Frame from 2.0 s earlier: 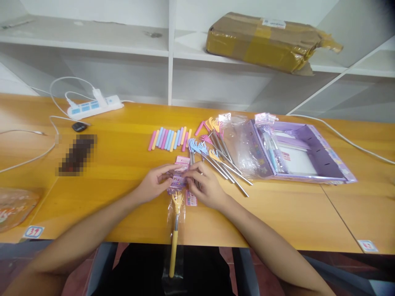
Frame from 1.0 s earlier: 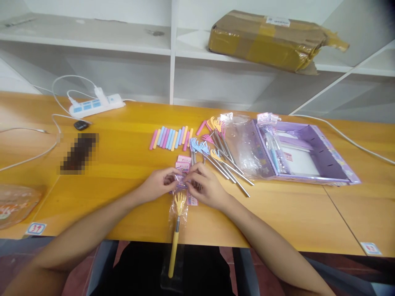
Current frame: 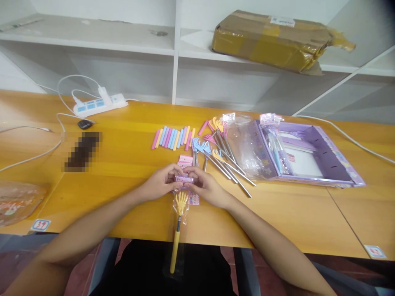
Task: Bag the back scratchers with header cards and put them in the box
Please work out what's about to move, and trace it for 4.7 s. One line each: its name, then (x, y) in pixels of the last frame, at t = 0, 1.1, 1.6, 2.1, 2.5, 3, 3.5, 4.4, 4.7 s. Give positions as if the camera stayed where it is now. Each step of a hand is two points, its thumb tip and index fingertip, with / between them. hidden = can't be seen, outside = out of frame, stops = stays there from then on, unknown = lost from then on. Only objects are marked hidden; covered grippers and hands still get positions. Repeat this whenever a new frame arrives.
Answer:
yellow back scratcher in clear bag with header card: (178, 225) (179, 179) (179, 174) (172, 157) (316, 115) (292, 152) (288, 154) (294, 155) (294, 155)
left hand: (184, 183)/(182, 177) (169, 162)/(166, 164) (180, 175)/(179, 174) (176, 170)/(177, 164) (176, 170)/(182, 163) (176, 169)/(182, 165) (175, 169)/(181, 167) (154, 150)/(158, 147) (154, 147)/(156, 140)
right hand: (185, 184)/(182, 174) (189, 199)/(189, 196) (185, 189)/(180, 192) (192, 182)/(193, 179) (307, 150)/(308, 146) (289, 157)/(293, 157) (293, 148)/(297, 149) (212, 160)/(217, 163) (215, 158)/(221, 161)

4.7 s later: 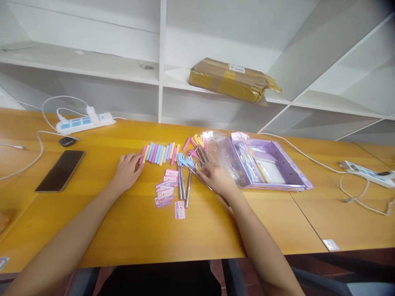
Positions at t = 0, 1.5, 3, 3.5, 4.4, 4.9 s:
pink handle grip: (142, 155) (157, 177) (162, 182) (160, 177) (163, 182) (162, 183)
pink-claw telescopic back scratcher: hidden (218, 158) (203, 173) (198, 169) (187, 175) (184, 179)
left hand: (142, 163)/(144, 156) (155, 178)/(158, 180) (159, 184)/(164, 182) (157, 180)/(162, 178) (159, 185)/(167, 180) (161, 186)/(168, 183)
right hand: (199, 172)/(205, 175) (212, 160)/(214, 165) (201, 171)/(192, 175) (222, 156)/(217, 161) (201, 168)/(197, 173) (197, 173)/(191, 178)

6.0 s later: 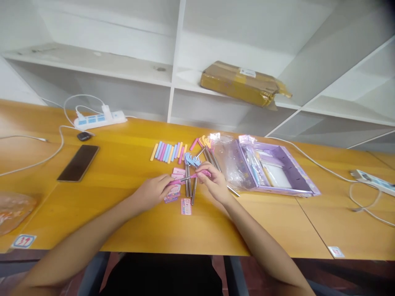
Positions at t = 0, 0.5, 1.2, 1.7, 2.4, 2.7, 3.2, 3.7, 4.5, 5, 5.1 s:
pink handle grip: (172, 183) (172, 204) (114, 205) (116, 202) (121, 206) (119, 208) (115, 211) (127, 207) (173, 225) (167, 221) (168, 219)
pink-claw telescopic back scratcher: (190, 178) (194, 207) (201, 217) (205, 211) (213, 214) (207, 216) (203, 214) (199, 210) (191, 222) (184, 221) (185, 221)
left hand: (173, 185)/(175, 184) (171, 203)/(170, 204) (113, 204)/(114, 205) (121, 205)/(118, 204) (127, 209)/(128, 207) unknown
right hand: (199, 173)/(196, 173) (212, 207)/(204, 204) (282, 230)/(274, 222) (282, 222)/(280, 219) (297, 223)/(288, 221) (298, 220)/(289, 218) (292, 218)/(286, 218) (263, 212)/(258, 211) (213, 222)/(204, 219) (197, 224)/(189, 217) (196, 224)/(187, 218)

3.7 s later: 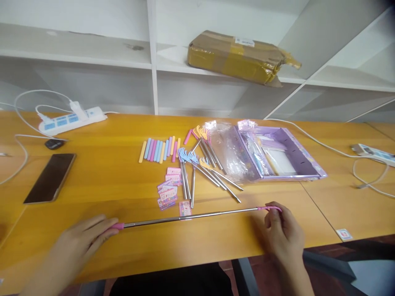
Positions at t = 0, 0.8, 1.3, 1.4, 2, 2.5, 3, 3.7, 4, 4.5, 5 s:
pink handle grip: (114, 227) (170, 243) (163, 237) (164, 235) (149, 226) (99, 223) (108, 217) (108, 222) (110, 225) (132, 230) (166, 227)
pink-claw telescopic back scratcher: (199, 216) (190, 236) (183, 234) (184, 234) (180, 225) (201, 218) (201, 214) (202, 215) (207, 218) (209, 216) (187, 223)
left hand: (108, 237)/(121, 227) (174, 242)/(175, 243) (165, 241)/(165, 234) (164, 239)/(164, 234) (147, 228)/(148, 224) (90, 231)/(96, 219) (101, 226)/(111, 215) (103, 231)/(112, 218) (105, 233)/(114, 223) (126, 237)/(132, 229) (164, 231)/(168, 223)
right hand: (270, 208)/(263, 206) (217, 232)/(206, 230) (199, 236)/(189, 229) (197, 236)/(186, 230) (209, 225)/(199, 223) (294, 219)/(283, 213) (289, 211)/(281, 208) (284, 212)/(285, 206) (284, 214)/(293, 208) (269, 209)/(272, 203) (203, 236)/(201, 215)

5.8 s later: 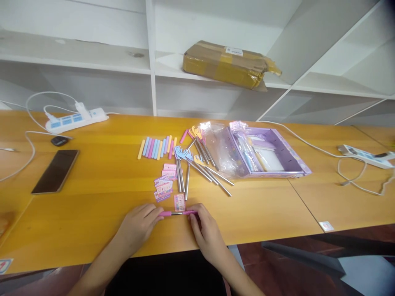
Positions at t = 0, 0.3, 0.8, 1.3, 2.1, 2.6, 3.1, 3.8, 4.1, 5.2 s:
pink handle grip: (164, 214) (163, 214) (163, 214) (100, 210) (116, 213) (115, 215) (114, 217) (163, 216) (158, 192) (157, 186)
pink-claw telescopic back scratcher: (180, 213) (179, 213) (179, 213) (192, 208) (201, 207) (201, 207) (197, 208) (180, 208) (174, 181) (170, 168)
left hand: (162, 217)/(164, 215) (163, 217)/(164, 215) (160, 214)/(161, 214) (91, 214)/(96, 207) (111, 219)/(120, 210) (109, 221)/(118, 214) (110, 224)/(119, 215) (161, 218)/(169, 213) (158, 193)/(156, 202) (165, 188)/(169, 189)
right hand: (193, 215)/(186, 213) (193, 216)/(186, 214) (198, 215)/(188, 213) (274, 206)/(269, 206) (279, 206)/(287, 202) unknown

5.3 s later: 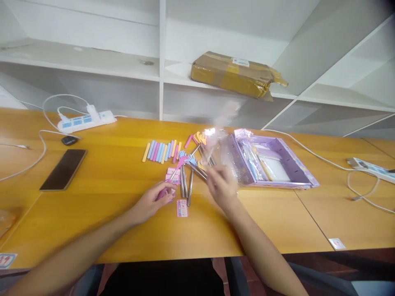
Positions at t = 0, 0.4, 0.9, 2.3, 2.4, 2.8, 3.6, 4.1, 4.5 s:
pink handle grip: (162, 192) (167, 197) (172, 196) (185, 192) (185, 193) (184, 186) (178, 191) (176, 197) (166, 194)
pink-claw telescopic back scratcher: (175, 173) (180, 176) (186, 181) (168, 183) (167, 183) (166, 179) (156, 180) (155, 183) (151, 178)
clear plastic bag: (218, 136) (145, 183) (146, 182) (129, 173) (132, 173) (127, 166) (140, 173) (145, 177) (151, 179)
left hand: (172, 194)/(176, 190) (173, 195)/(179, 193) (176, 203)/(178, 207) (162, 182)/(162, 181) (166, 187)/(165, 186) (151, 171)/(152, 173) (160, 179)/(161, 181) (162, 184)/(164, 185) (163, 184)/(166, 188)
right hand: (209, 174)/(200, 167) (182, 206)/(176, 204) (183, 184)/(180, 186) (182, 192)/(183, 181) (181, 194)/(183, 178) (187, 185)/(185, 182) (184, 199)/(190, 194) (183, 207)/(186, 198) (186, 230)/(178, 194)

